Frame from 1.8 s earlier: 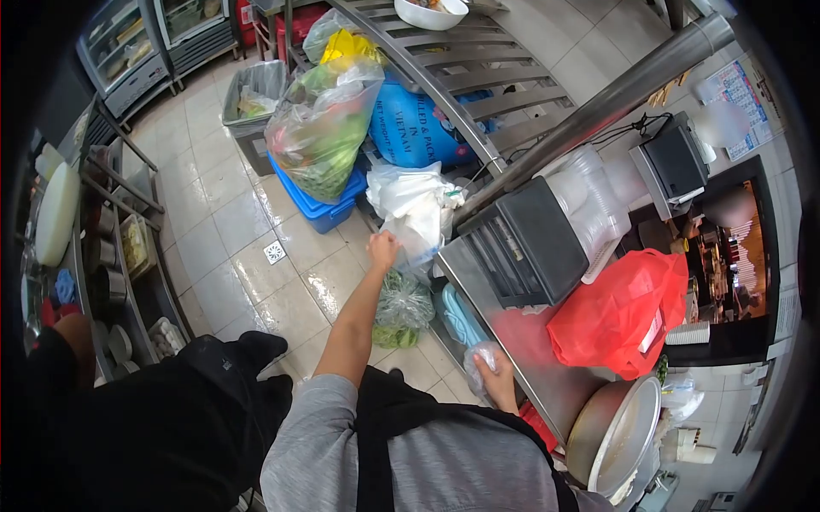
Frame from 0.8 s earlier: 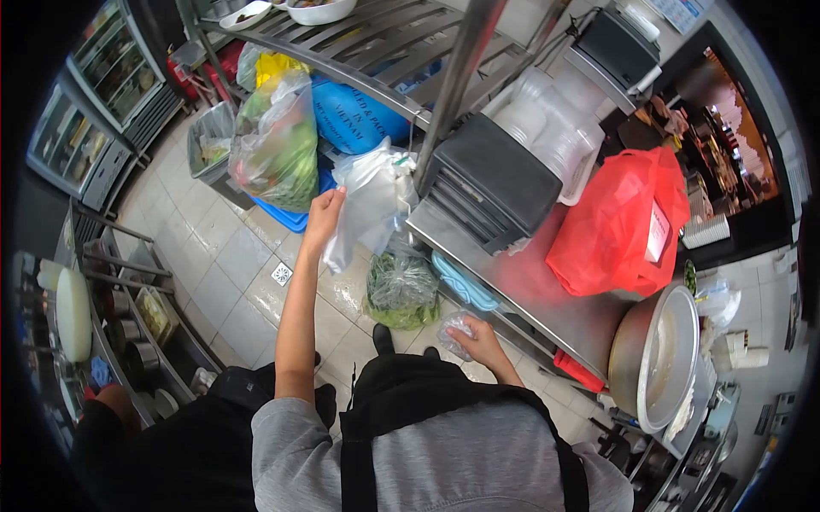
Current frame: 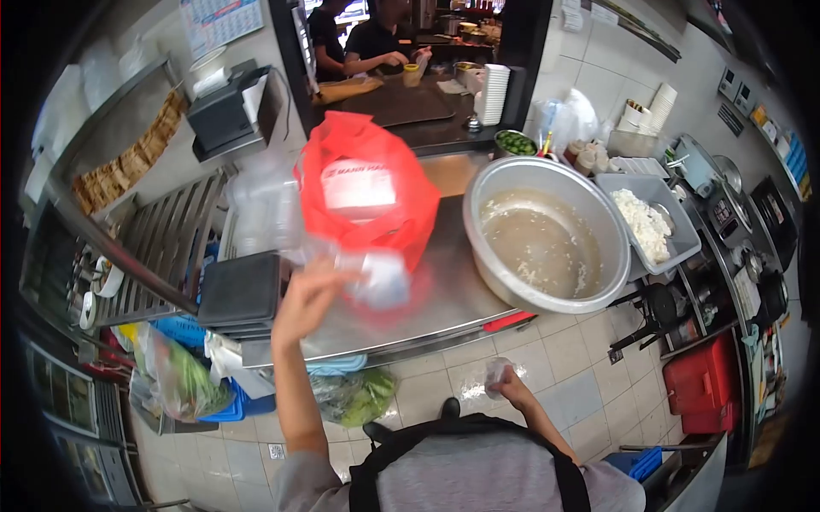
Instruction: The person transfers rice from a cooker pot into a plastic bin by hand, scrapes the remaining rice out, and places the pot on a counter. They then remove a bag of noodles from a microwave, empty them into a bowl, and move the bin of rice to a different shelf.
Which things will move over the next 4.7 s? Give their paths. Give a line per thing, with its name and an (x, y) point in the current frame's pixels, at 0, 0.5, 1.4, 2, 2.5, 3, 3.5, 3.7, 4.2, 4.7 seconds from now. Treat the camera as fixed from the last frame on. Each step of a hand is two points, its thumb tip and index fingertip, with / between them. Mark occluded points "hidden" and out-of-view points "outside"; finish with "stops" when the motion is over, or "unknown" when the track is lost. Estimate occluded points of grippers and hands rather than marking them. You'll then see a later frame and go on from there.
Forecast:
flat translucent plastic bag: (365, 274) (425, 111) (420, 148) stops
crumpled clear plastic wad: (497, 376) (564, 387) (612, 357) (666, 218) (718, 283) (705, 222) (683, 240) (683, 240) (691, 261) (693, 313)
gray plastic bin of rice: (647, 220) (647, 220) (647, 220) (647, 220) (647, 220) (647, 220) (647, 220) (648, 223) (661, 258) (656, 346)
small steel bowl with rice: hidden (662, 219) (662, 219) (662, 219) (662, 219) (662, 219) (662, 219) (663, 219) (675, 244) (672, 310)
left hand: (343, 288)/(359, 274) (429, 84)/(430, 72) (420, 116)/(422, 94) (661, 225)/(677, 212) (718, 283)/(721, 285) (692, 229)/(687, 229) (648, 242)/(621, 232) (640, 223)/(623, 222) (669, 279)/(654, 267) (658, 400)/(641, 390)
right hand: (489, 382)/(494, 367) (567, 392)/(570, 380) (605, 355)/(617, 355) (663, 220)/(676, 210) (711, 294)/(726, 277) (706, 225)/(708, 213) (689, 240)/(690, 237) (691, 236)/(689, 207) (702, 253)/(700, 239) (703, 307)/(701, 294)

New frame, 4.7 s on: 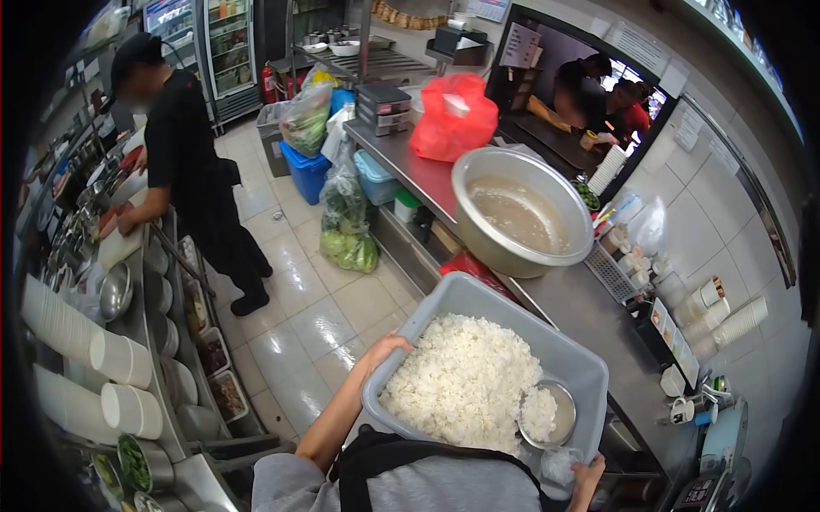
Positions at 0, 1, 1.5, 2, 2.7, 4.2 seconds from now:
crumpled clear plastic wad: (560, 466) (390, 225) (358, 115) (352, 93) (382, 95) hidden
gray plastic bin of rice: (487, 381) (300, 179) (297, 91) (301, 78) (301, 95) (338, 82)
small steel bowl with rice: (546, 413) (351, 187) (332, 94) (328, 75) (338, 79) hidden
left hand: (410, 347)/(420, 332) (218, 177)/(231, 178) (227, 97)/(236, 98) (229, 89)/(234, 90) (253, 97)/(259, 95) (445, 70)/(449, 54)
right hand: (573, 468)/(588, 455) (395, 206)/(402, 195) (358, 100)/(365, 92) (353, 80)/(358, 73) (381, 86)/(393, 75) (339, 374)/(347, 375)

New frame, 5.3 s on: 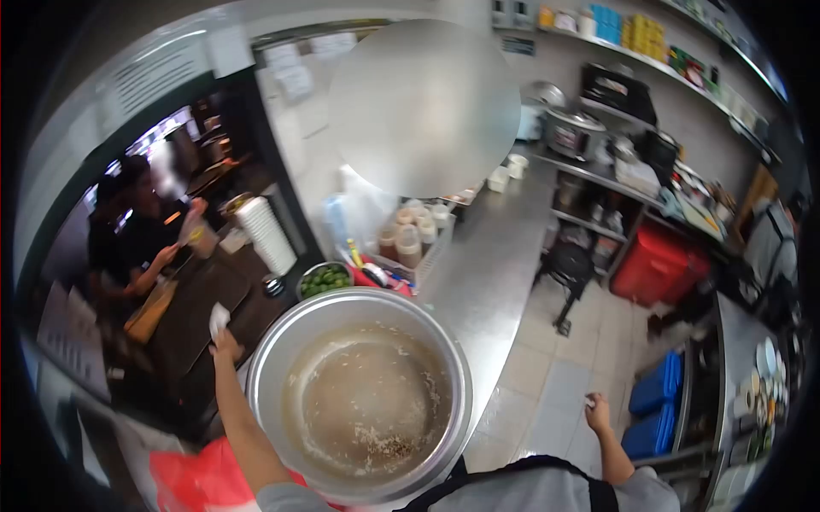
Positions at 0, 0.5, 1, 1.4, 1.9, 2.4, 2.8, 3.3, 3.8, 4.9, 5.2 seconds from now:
black microwave door: (612, 90) (612, 90) (612, 90) (612, 90) (612, 90) (612, 90) (612, 90) (612, 90) (597, 83) (621, 86) (623, 89)
clear plastic noodle bag: hidden hidden hidden hidden hidden hidden hidden (621, 94) (606, 89) (647, 106) (673, 132)
yellow noodles: hidden hidden hidden hidden hidden hidden hidden (621, 94) (605, 89) (646, 109) (672, 133)
left hand: (236, 346)/(223, 327) (269, 286)/(266, 275) (531, 213)/(532, 213) (679, 275)/(688, 266) (627, 243)/(618, 232) (642, 201)/(636, 193) (636, 179)/(625, 174) (632, 130)/(626, 118) (610, 94)/(603, 88) (630, 103)/(625, 92) (636, 105)/(631, 95)
right hand: (589, 409)/(590, 401) (623, 505)/(622, 504) (599, 469)/(597, 469) (626, 410)/(625, 412) (645, 222)/(641, 224) (646, 143)/(648, 141) (637, 113)/(641, 113) (637, 112)/(640, 112) (613, 91)/(612, 90) (653, 94)/(652, 95) (679, 125)/(679, 125)

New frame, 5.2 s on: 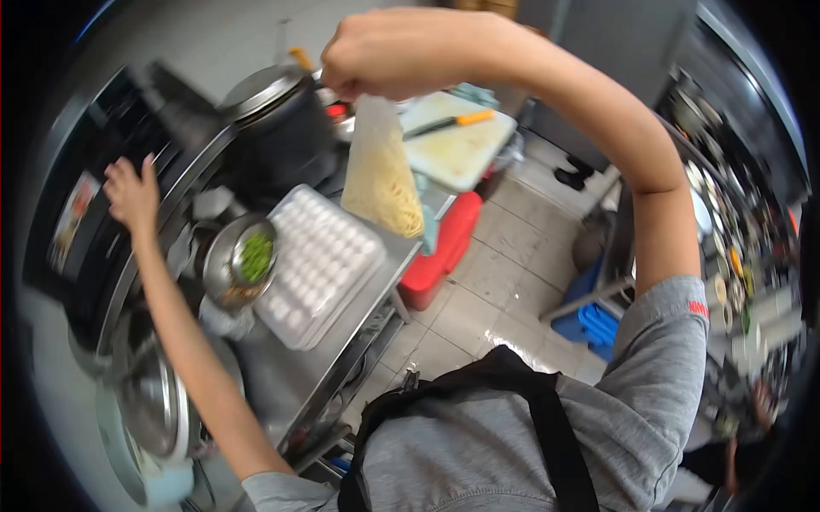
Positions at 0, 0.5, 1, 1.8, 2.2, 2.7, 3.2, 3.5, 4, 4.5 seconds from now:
black microwave door: (83, 211) (167, 131) hidden hidden hidden hidden hidden hidden hidden hidden
clear plastic noodle bag: (382, 177) (637, 191) (677, 217) (724, 193) (716, 187) (716, 198) (704, 192) (706, 194) (710, 193) (709, 156)
yellow noodles: (387, 192) (620, 198) (662, 225) (721, 194) (712, 191) (712, 195) (699, 192) (701, 196) stops
left hand: (148, 161)/(119, 160) (377, 115)/(375, 104) (634, 225)/(631, 220) (703, 183)/(703, 182) (707, 183)/(706, 183) (718, 190)/(717, 189) (710, 192)/(708, 190) (711, 193)/(709, 190) (724, 188)/(720, 188) (702, 156)/(705, 153)
right hand: (367, 81)/(359, 84) (633, 147)/(631, 146) (693, 190)/(691, 190) (733, 184)/(731, 183) (734, 178)/(732, 177) (722, 218)/(725, 214) (711, 203)/(714, 207) (713, 198)/(714, 199) (727, 189)/(728, 189) (710, 163)/(713, 159)

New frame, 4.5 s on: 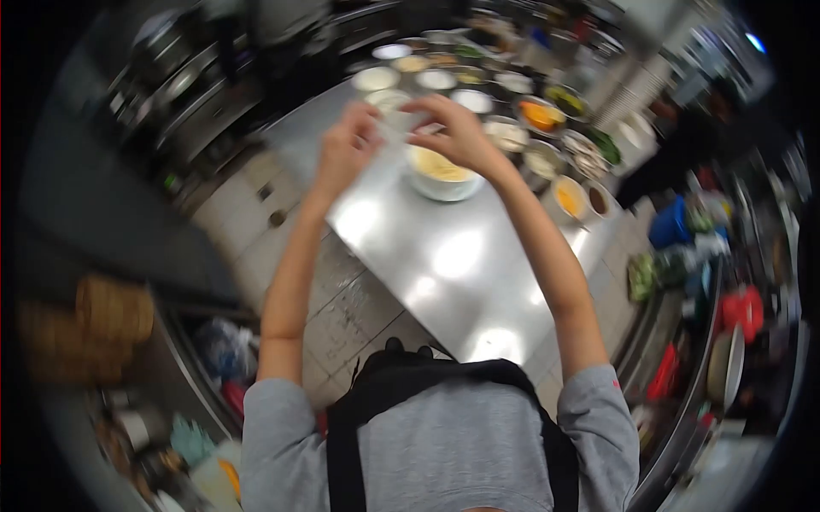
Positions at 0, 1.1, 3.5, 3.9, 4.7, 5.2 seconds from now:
large metal rice cooker pot: (726, 369) (726, 369) (726, 369) (726, 369) (726, 369) (709, 341)
left hand: (378, 142)/(378, 128) (362, 391)/(359, 384) (783, 324)/(788, 327) (770, 311)/(770, 310) (740, 310)/(740, 307) (735, 293)/(731, 296)
right hand: (414, 141)/(409, 116) (420, 351)/(418, 347) unknown

